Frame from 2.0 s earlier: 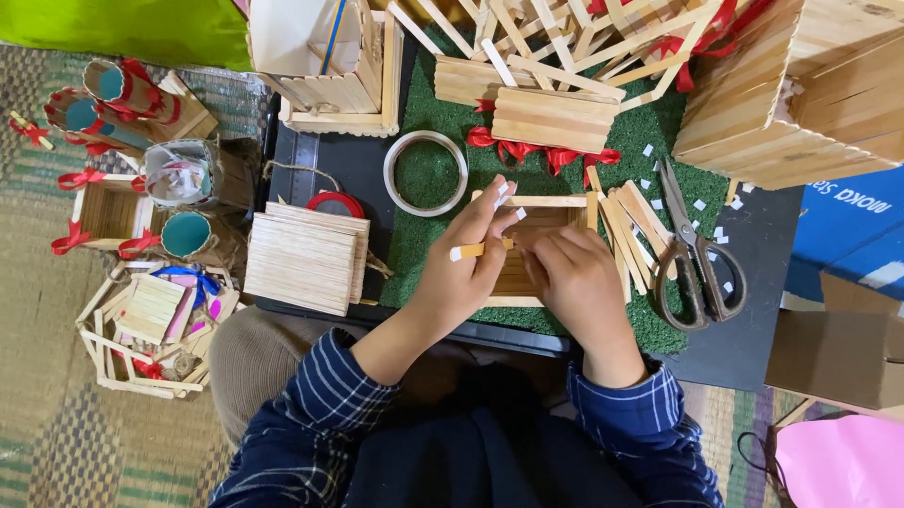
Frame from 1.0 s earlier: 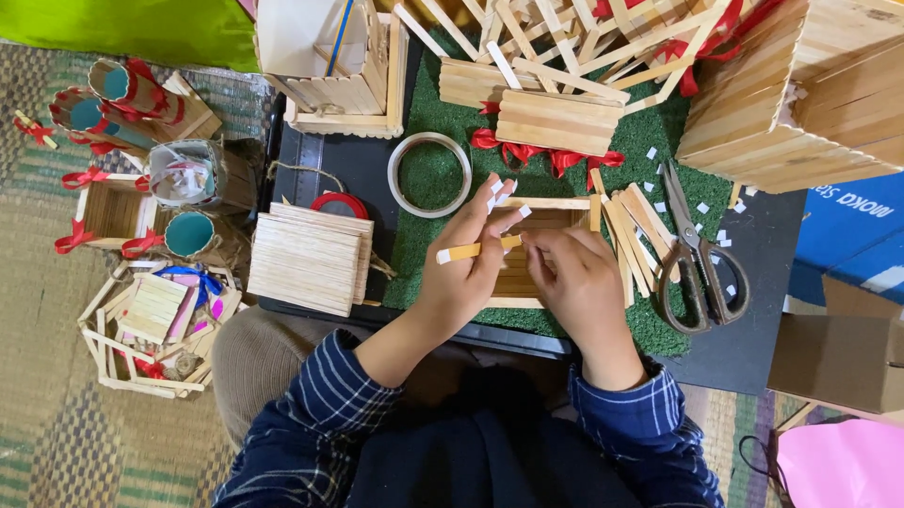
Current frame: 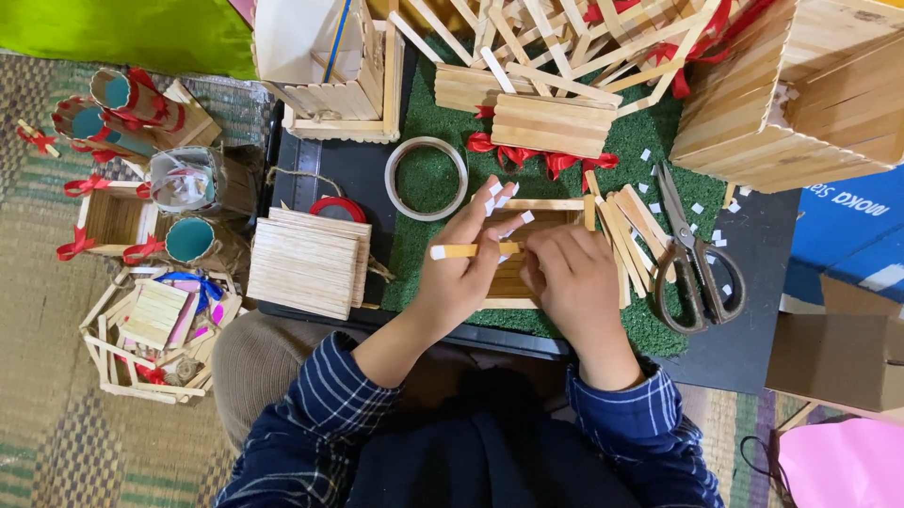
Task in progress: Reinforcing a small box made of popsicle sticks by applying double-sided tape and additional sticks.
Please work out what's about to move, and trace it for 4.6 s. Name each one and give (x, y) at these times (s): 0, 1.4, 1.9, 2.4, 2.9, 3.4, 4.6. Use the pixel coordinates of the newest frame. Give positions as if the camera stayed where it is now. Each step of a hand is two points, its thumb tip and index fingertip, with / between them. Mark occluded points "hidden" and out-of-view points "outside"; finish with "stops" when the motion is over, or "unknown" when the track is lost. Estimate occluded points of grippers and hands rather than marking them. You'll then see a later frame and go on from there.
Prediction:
wooden popsicle stick: (477, 250) (530, 301) (490, 259) (493, 273) stops
bunch of small white tape squares: (503, 200) hidden (515, 224) hidden hidden hidden hidden
left hand: (491, 234)/(491, 173) (536, 313)/(565, 226) (512, 256)/(527, 206) (515, 253)/(535, 239) (514, 252)/(533, 238) (522, 253)/(535, 245) (532, 282)/(538, 271)
right hand: (534, 246)/(526, 242) (566, 293)/(551, 292) (567, 247)/(570, 234) (550, 242)/(549, 234) (553, 241)/(547, 231) (550, 244)/(545, 242) (567, 267)/(556, 261)

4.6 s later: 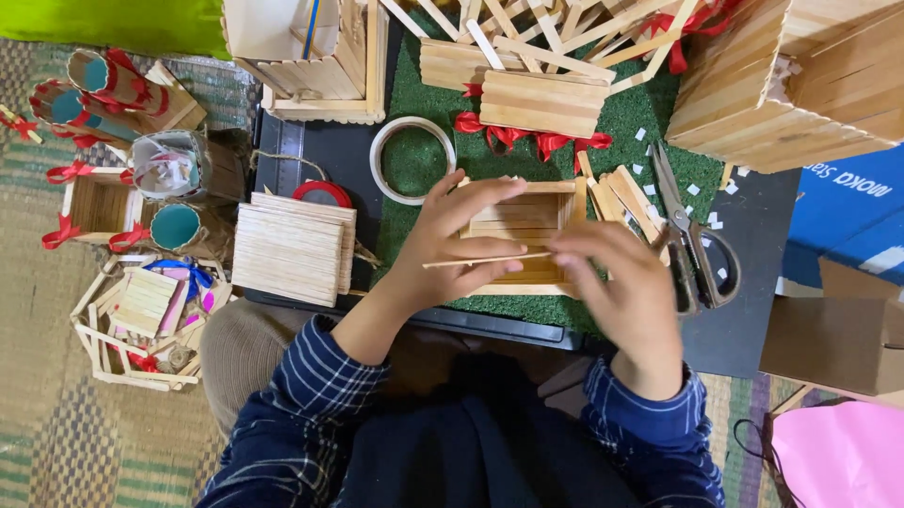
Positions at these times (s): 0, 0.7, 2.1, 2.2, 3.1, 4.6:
wooden popsicle stick: (489, 260) (521, 184) (521, 185) (522, 185) (531, 184) (526, 190)
left hand: (526, 269)/(531, 258) (485, 213)/(457, 200) (497, 181)/(496, 171) (497, 179)/(498, 173) (485, 164)/(480, 105) (471, 204)/(492, 129)
right hand: (562, 253)/(550, 247) (570, 196)/(576, 197) (559, 184)/(559, 182) (559, 183)/(560, 181) (591, 176)/(585, 171) (698, 157)/(690, 149)

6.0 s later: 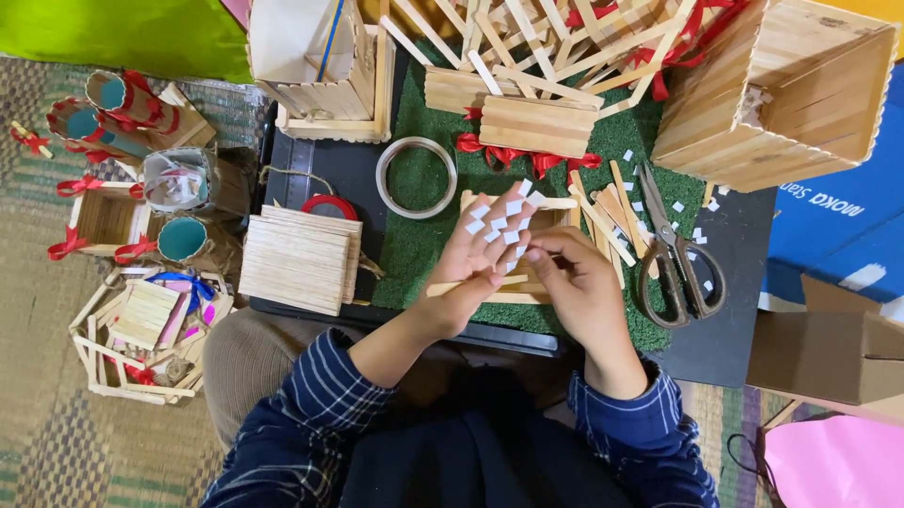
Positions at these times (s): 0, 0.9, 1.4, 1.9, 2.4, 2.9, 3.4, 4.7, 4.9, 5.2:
wooden popsicle stick: (477, 285) (482, 313) (444, 282) (436, 302) (443, 349) (457, 394) (435, 314) (453, 285) (461, 280) (464, 278)
bunch of small white tape squares: (504, 224) (530, 216) (438, 201) (423, 218) (454, 272) (478, 321) (422, 228) (474, 205) (480, 201) (488, 201)
small white tape square: (520, 251) (531, 270) (533, 252) (497, 281) (495, 288) (512, 324) (497, 291) hidden hidden hidden
left hand: (506, 273)/(481, 187) (499, 282)/(521, 252) (472, 260)/(383, 193) (472, 286)/(360, 237) (484, 323)/(385, 327) (483, 364)/(452, 423) (399, 271)/(394, 191) (479, 296)/(437, 184) (483, 289)/(453, 176) (489, 284)/(462, 168)
right hand: (534, 252)/(526, 247) (537, 272)/(539, 281) (542, 263)/(532, 254) (504, 282)/(503, 286) (501, 292)/(507, 297) (500, 316)/(499, 300) (506, 294)/(511, 279) (639, 206)/(637, 199) (551, 272)/(550, 259) (510, 280)/(513, 264)

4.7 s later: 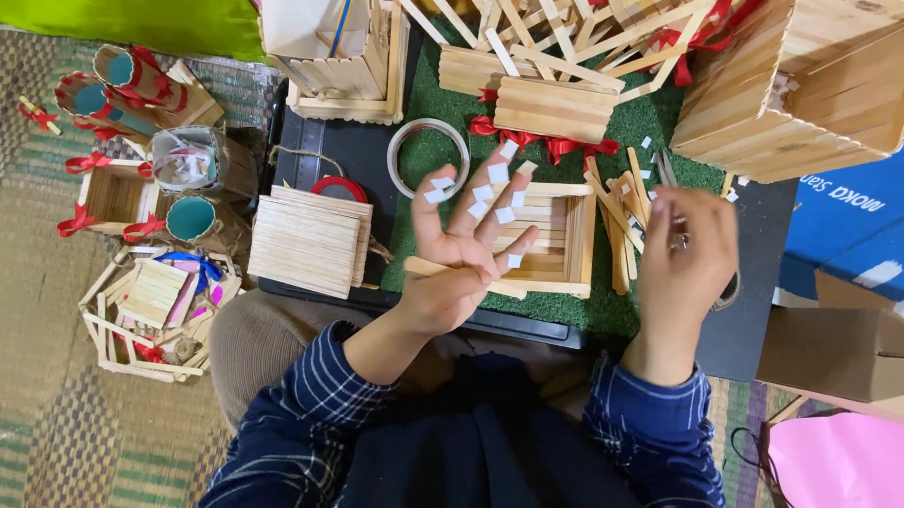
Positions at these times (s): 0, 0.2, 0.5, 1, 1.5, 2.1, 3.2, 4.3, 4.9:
wooden popsicle stick: (465, 278) (473, 273) (476, 271) (477, 272) (516, 311) (523, 295) (522, 306) (504, 254) (507, 266)
bunch of small white tape squares: (489, 195) (495, 191) (503, 191) (507, 200) (550, 247) (552, 245) (551, 254) hidden (516, 188)
left hand: (491, 290)/(451, 173) (495, 282)/(468, 165) (501, 277)/(477, 155) (502, 272)/(508, 169) (558, 306)/(555, 225) (560, 313)/(549, 218) (520, 320)/(557, 239) (525, 254)/(531, 256) (527, 282)/(537, 249)
right hand: (661, 199)/(660, 192) (566, 266)/(566, 253) (523, 273)/(527, 257) (559, 251)/(544, 253) (539, 283)/(540, 281) (529, 285)/(535, 287) (536, 294)/(523, 287) (563, 235)/(561, 237) (581, 236)/(577, 222)

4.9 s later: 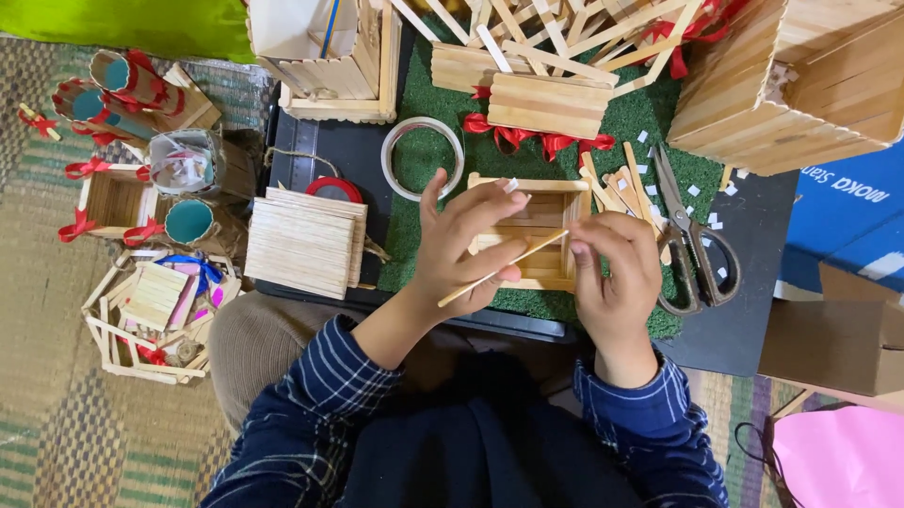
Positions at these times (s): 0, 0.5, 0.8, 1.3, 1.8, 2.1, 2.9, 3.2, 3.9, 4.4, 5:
wooden popsicle stick: (503, 267) (504, 278) (509, 283) (502, 275) (495, 259) (499, 253) (505, 241) (508, 269) (540, 280) stops
bunch of small white tape squares: (510, 186) (519, 195) (531, 207) (518, 189) (508, 176) (509, 171) (522, 179) (526, 181) hidden hidden hidden
left hand: (522, 283)/(533, 249) (530, 288)/(531, 258) (543, 287)/(532, 258) (530, 281)/(528, 257) (520, 254)/(511, 261) (522, 246)/(511, 259) (525, 245)/(518, 245) (539, 295)/(525, 255) (566, 283)/(556, 264) stops
right hand: (578, 234)/(574, 220) (568, 234)/(565, 239) (565, 232)/(565, 239) (566, 233)/(559, 237) (563, 235)/(557, 246) (565, 233)/(558, 253) (610, 215)/(608, 208) (555, 283)/(546, 277) (593, 262)/(605, 244) (586, 254)/(601, 240) (589, 251)/(601, 241)

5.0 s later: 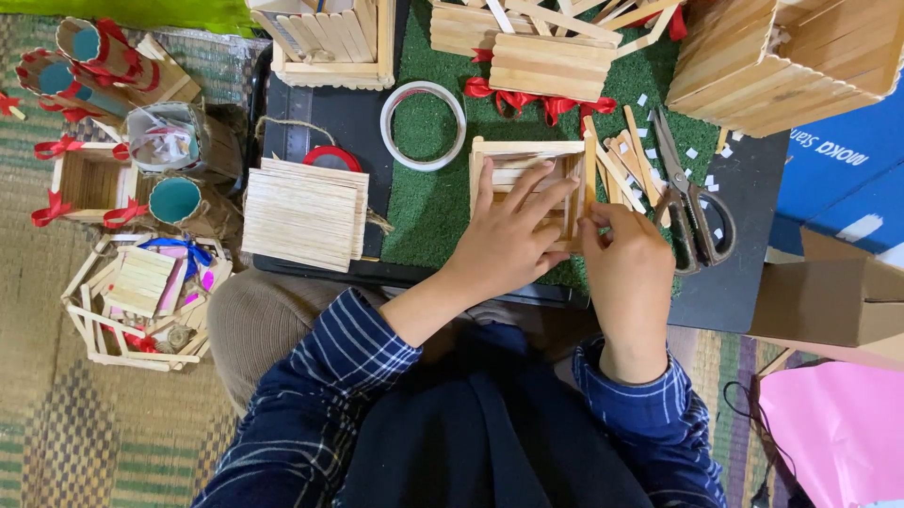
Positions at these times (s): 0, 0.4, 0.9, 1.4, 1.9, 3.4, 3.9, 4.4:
wooden popsicle stick: hidden hidden hidden hidden hidden (488, 212) (491, 243) (494, 257)
bunch of small white tape squares: hidden hidden hidden hidden hidden (520, 147) (552, 189) (549, 201)
left hand: (564, 247)/(549, 234) (565, 248)/(548, 234) (563, 248)/(550, 234) (561, 245)/(551, 231) (582, 238)/(584, 170) (496, 193)/(508, 106) (525, 241)/(559, 175) (518, 248)/(560, 200)
right hand: (585, 219)/(598, 209) (589, 221)/(600, 212) (587, 218)/(597, 211) (590, 216)/(598, 211) (601, 202)/(621, 191) (525, 223)/(519, 213) (582, 192)/(577, 190) (581, 218)/(580, 225)

